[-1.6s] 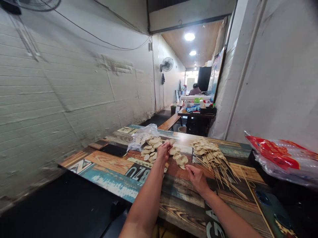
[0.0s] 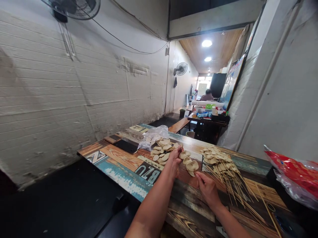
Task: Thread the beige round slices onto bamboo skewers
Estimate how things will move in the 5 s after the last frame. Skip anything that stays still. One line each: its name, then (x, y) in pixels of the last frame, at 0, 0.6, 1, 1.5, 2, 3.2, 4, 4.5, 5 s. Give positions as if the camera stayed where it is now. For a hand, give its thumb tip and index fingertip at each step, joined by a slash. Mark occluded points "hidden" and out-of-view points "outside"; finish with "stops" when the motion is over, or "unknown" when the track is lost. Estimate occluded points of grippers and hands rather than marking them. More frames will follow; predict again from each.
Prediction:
beige round slice: (180, 148) (184, 144) (186, 146) (182, 148) (183, 150) hidden hidden hidden hidden
left hand: (183, 144)/(182, 148) (185, 144)/(185, 144) (187, 147)/(187, 146) (183, 143)/(183, 146) (185, 144)/(184, 148) (176, 157)/(170, 155) (159, 150)/(159, 149) (177, 164)/(168, 153) (163, 159)/(166, 155)

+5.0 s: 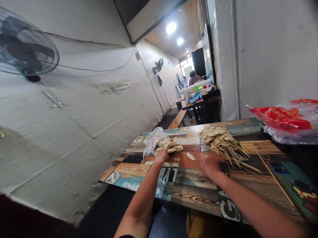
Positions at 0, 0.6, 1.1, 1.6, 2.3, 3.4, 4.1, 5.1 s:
bamboo skewer: (198, 152) (202, 152) (201, 153) (201, 152) (193, 151) (192, 152) stops
beige round slice: hidden hidden hidden hidden (185, 141) (178, 144) (184, 144) (186, 144)
left hand: (166, 155)/(169, 151) (185, 165)/(189, 149) (185, 150)/(184, 154) unknown
right hand: (203, 159)/(202, 160) (207, 152)/(205, 154) (205, 154)/(203, 155) (205, 154)/(203, 156) (197, 157)/(194, 159) stops

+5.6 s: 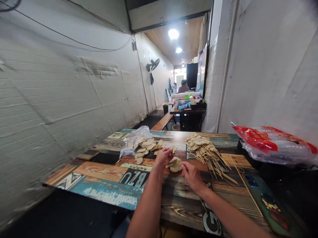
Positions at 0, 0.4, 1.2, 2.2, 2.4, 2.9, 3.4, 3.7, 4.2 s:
bamboo skewer: (179, 160) (181, 160) (182, 159) (181, 160) (185, 156) (185, 156) (175, 164) stops
beige round slice: (174, 150) (175, 149) (179, 150) (179, 153) (181, 148) (181, 150) (174, 161) stops
beige round slice: hidden hidden hidden hidden hidden (171, 158) (161, 145) (164, 146) (165, 145)
left hand: (175, 148)/(171, 150) (177, 149)/(173, 150) (180, 151)/(177, 151) (178, 147)/(177, 149) (174, 150)/(171, 152) (172, 155)/(170, 154) (164, 146)/(160, 146) (165, 145)/(161, 145) (166, 145)/(163, 144)
right hand: (182, 165)/(179, 168) (183, 164)/(179, 167) (184, 162)/(181, 166) (183, 163)/(179, 168) (186, 159)/(183, 163) (186, 160)/(183, 163) (181, 168)/(178, 173) stops

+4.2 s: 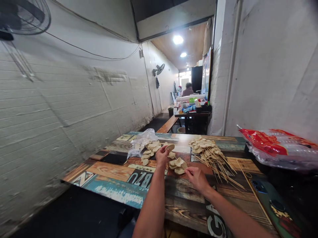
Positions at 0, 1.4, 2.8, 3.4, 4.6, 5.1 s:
bamboo skewer: (181, 165) (181, 163) (180, 163) (180, 161) (188, 159) (187, 159)
beige round slice: (170, 147) (168, 149) (170, 150) (173, 148) (184, 149) (181, 147)
left hand: (171, 147)/(168, 146) (171, 147)/(168, 147) (172, 148)/(170, 149) (172, 146)/(169, 147) (187, 151)/(186, 153) (184, 148)/(184, 151)
right hand: (186, 170)/(183, 176) (187, 169)/(184, 171) (186, 168)/(183, 171) (187, 169)/(181, 166) (189, 163)/(186, 166) (189, 163)/(187, 168)

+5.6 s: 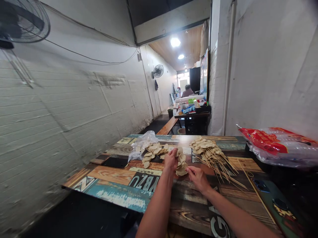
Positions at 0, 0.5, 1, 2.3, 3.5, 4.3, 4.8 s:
bamboo skewer: (184, 163) (191, 159) (190, 159) (180, 168) stops
beige round slice: hidden (188, 152) (188, 153) (180, 166) stops
beige round slice: (179, 151) (187, 149) (186, 150) (176, 162) stops
beige round slice: hidden (176, 165) (172, 158) (165, 148) hidden (166, 150) (166, 151)
left hand: (178, 147)/(178, 148) (176, 159)/(172, 157) (174, 158)/(172, 157) (162, 151)/(160, 150) unknown
right hand: (186, 167)/(187, 177) (192, 163)/(191, 170) (191, 163)/(191, 171) (187, 173)/(189, 182) (187, 173)/(186, 180) (186, 172)/(187, 181) (187, 173)/(182, 174)

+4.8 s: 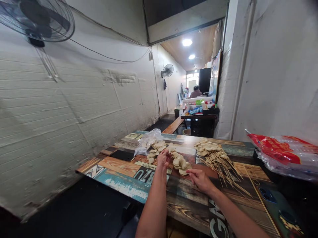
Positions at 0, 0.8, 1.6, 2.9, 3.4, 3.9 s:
bamboo skewer: (182, 166) (183, 165) (185, 162) (184, 164) (193, 158) (189, 160)
beige round slice: (183, 164) (184, 162) (186, 159) (185, 160) (192, 152) hidden
beige round slice: (179, 160) (180, 159) (182, 156) (182, 157) (190, 149) hidden
beige round slice: (170, 149) (172, 148) (176, 148) (177, 151) (187, 145) hidden
beige round slice: hidden hidden hidden hidden (177, 156) (188, 153)
left hand: (169, 149)/(167, 149) (172, 147)/(169, 148) (174, 146)/(173, 147) (176, 147)/(176, 149) (180, 156)/(177, 157) (189, 151)/(188, 155)
right hand: (189, 173)/(185, 174) (189, 171)/(186, 174) (190, 168)/(186, 170) (190, 169)/(186, 171) (196, 164)/(192, 165) (192, 163)/(189, 167)

